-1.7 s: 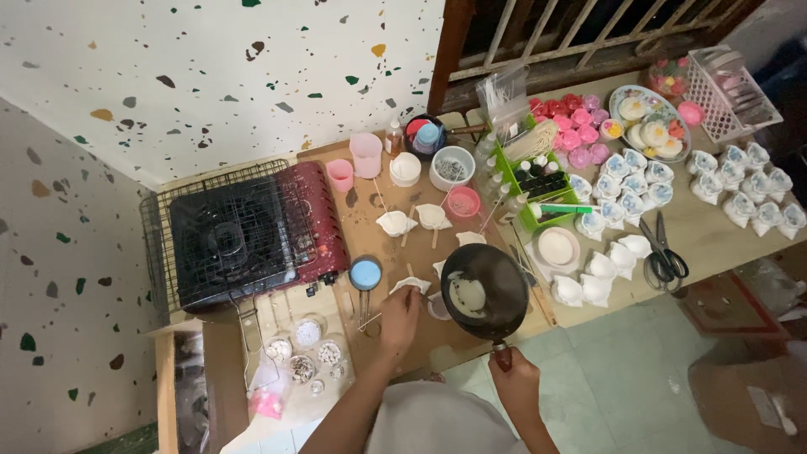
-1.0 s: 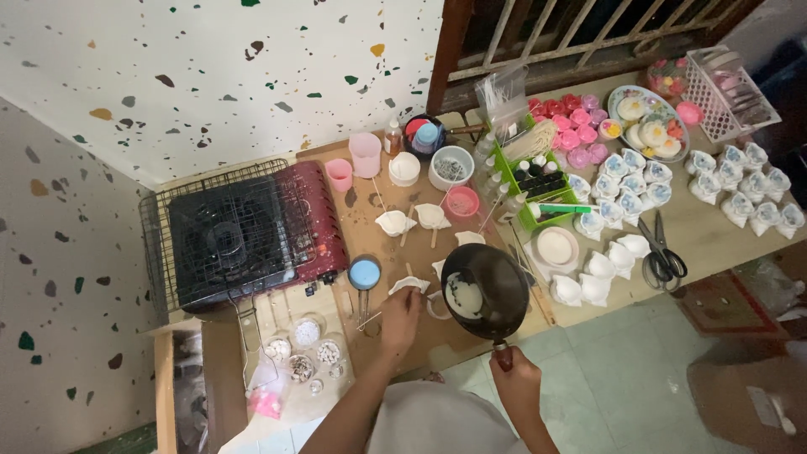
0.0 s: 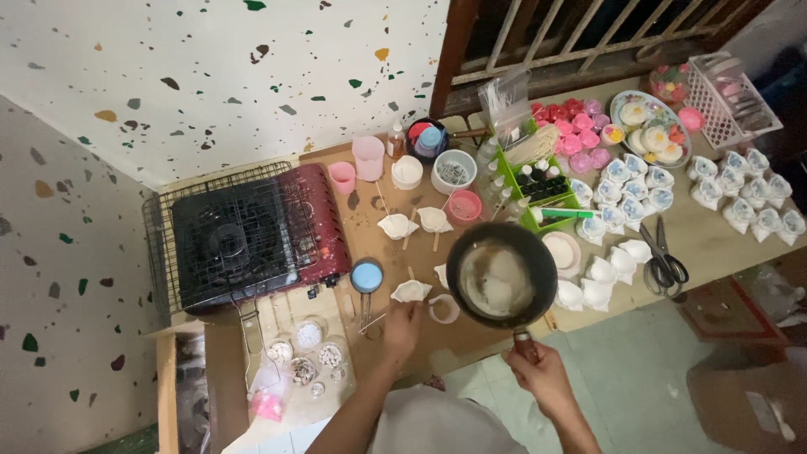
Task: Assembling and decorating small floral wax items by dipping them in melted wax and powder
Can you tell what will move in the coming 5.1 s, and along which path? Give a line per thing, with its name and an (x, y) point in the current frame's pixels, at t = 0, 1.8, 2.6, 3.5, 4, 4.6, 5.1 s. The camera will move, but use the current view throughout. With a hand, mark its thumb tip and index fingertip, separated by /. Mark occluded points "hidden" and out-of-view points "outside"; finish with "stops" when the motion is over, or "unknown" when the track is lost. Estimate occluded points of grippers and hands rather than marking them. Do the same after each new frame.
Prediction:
black saucepan with wooden handle: (501, 275) (217, 227) stops
left hand: (419, 306)/(419, 311) (356, 434)/(354, 431) (398, 390)/(402, 384) (397, 393)/(399, 387) (414, 340)/(419, 322) (422, 317)/(429, 310) (424, 313)/(432, 305)
right hand: (509, 356)/(518, 365) (412, 343)/(423, 308) (462, 312)/(455, 303) (464, 306)/(465, 301) (467, 305)/(468, 306) (460, 316)/(461, 313) (455, 314)/(456, 311)

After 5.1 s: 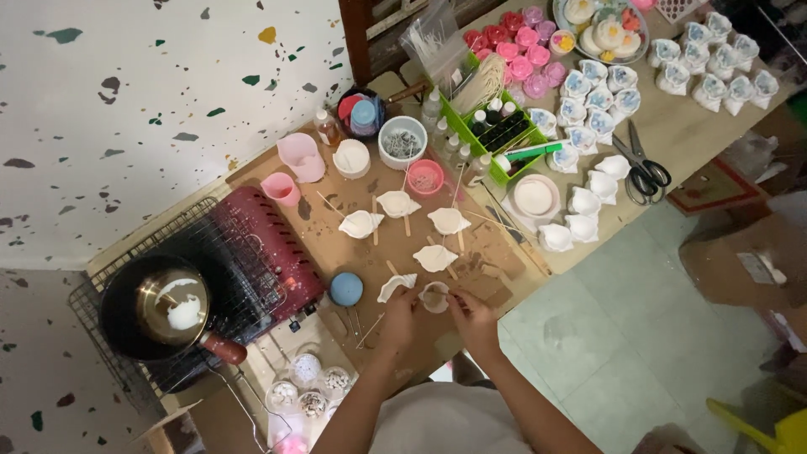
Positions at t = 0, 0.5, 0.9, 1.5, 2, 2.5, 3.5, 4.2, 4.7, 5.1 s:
left hand: (419, 300)/(424, 290) (420, 289)/(421, 291) (418, 281)/(419, 293) (418, 302)/(422, 289) (416, 302)/(419, 287) (419, 299)/(424, 288) (419, 299)/(424, 287) (421, 293)/(424, 289) (420, 291)/(423, 285) (402, 285)/(412, 283)

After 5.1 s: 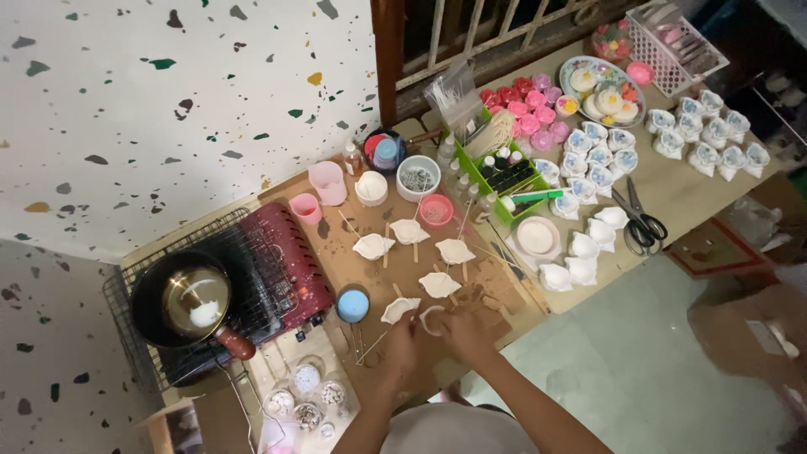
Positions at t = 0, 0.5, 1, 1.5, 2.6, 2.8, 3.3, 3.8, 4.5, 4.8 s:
left hand: (410, 311)/(419, 311) (426, 347)/(424, 332) (426, 358)/(423, 360) (414, 318)/(388, 299) (392, 331)/(388, 326) (395, 331)/(394, 335) (420, 332)/(421, 322) stops
right hand: (440, 325)/(446, 333) (442, 331)/(434, 326) (448, 326)/(441, 319) (441, 329)/(448, 332) (451, 320)/(447, 317) (448, 321)/(444, 318) (454, 325)/(452, 319) (450, 325)/(456, 323) (450, 320)/(450, 317) (448, 325)/(453, 323)

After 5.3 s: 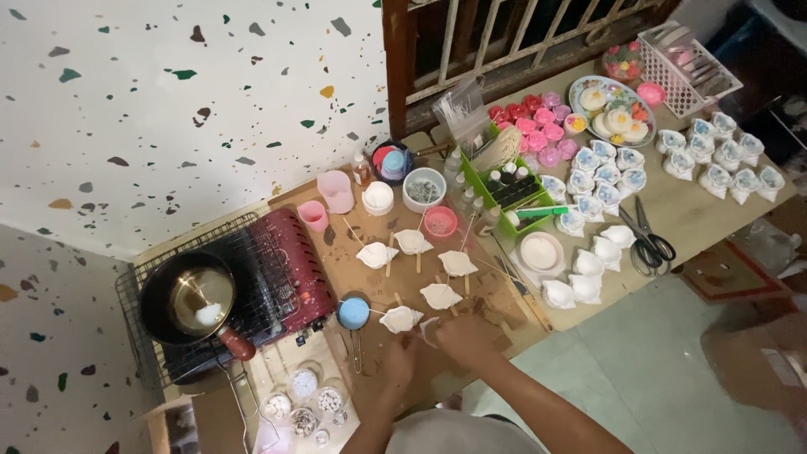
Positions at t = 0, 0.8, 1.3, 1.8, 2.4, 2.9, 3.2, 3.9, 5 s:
small translucent measuring cup: (432, 332) (432, 332) (432, 332) (432, 332) (432, 332) (432, 332) (432, 332) (431, 335) (417, 346)
thin metal stirring spoon: hidden hidden hidden hidden (477, 347) (499, 317) (485, 311) stops
left hand: (416, 340)/(415, 337) (374, 326)/(378, 312) (384, 323)/(388, 321) (396, 336)/(384, 309) (396, 344)/(388, 322) (389, 372)/(388, 355) (383, 374)/(381, 363) (375, 384)/(374, 369) (368, 391)/(366, 371)
right hand: (449, 336)/(451, 336) (446, 339)/(453, 338) (451, 332)/(460, 341) (446, 331)/(450, 339) (482, 362)/(470, 350) (515, 330)/(511, 331) (491, 338)/(495, 323) (447, 345)/(445, 330) (433, 350)/(433, 346)

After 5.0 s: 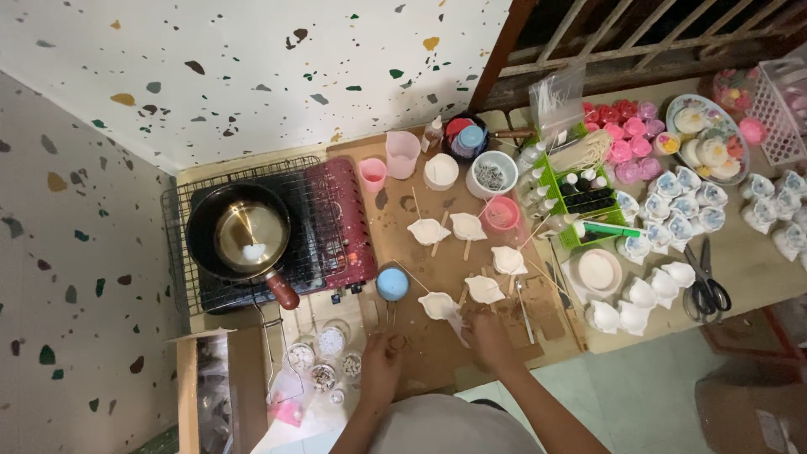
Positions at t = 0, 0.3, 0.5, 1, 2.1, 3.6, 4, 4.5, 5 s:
small translucent measuring cup: (459, 325) (458, 325) (458, 325) (459, 325) (473, 320) (501, 344) stops
left hand: (396, 355)/(397, 336) (403, 350)/(400, 336) (405, 348)/(400, 338) (397, 354)/(398, 336) (417, 325)/(410, 309) (423, 308)/(419, 301) (423, 308)/(419, 302) (420, 300)/(422, 307) (420, 300)/(422, 307)
right hand: (467, 332)/(466, 327) (465, 333)/(466, 328) (466, 334)/(468, 330) (468, 331)/(464, 316) (485, 329)/(486, 316) (510, 355)/(513, 346) stops

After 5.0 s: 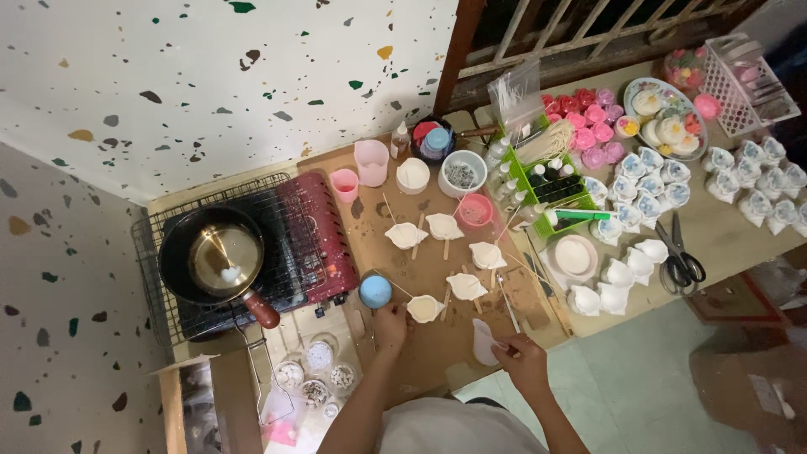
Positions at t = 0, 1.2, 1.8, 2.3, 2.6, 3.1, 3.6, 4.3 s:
small translucent measuring cup: (484, 342) (471, 316) stops
thin metal stirring spoon: (508, 305) (508, 305) (508, 305) (528, 319) (496, 318) (484, 314) stops
left hand: (403, 305)/(405, 311) (389, 348)/(390, 349) (395, 359)/(397, 357) (424, 343)/(425, 343) (443, 338)/(444, 338) (428, 345)/(430, 344) stops
right hand: (496, 350)/(497, 341) (486, 341)/(490, 313) (504, 315)/(509, 313) (536, 329)/(543, 322) (511, 326)/(509, 316) (491, 318)/(491, 308) stops

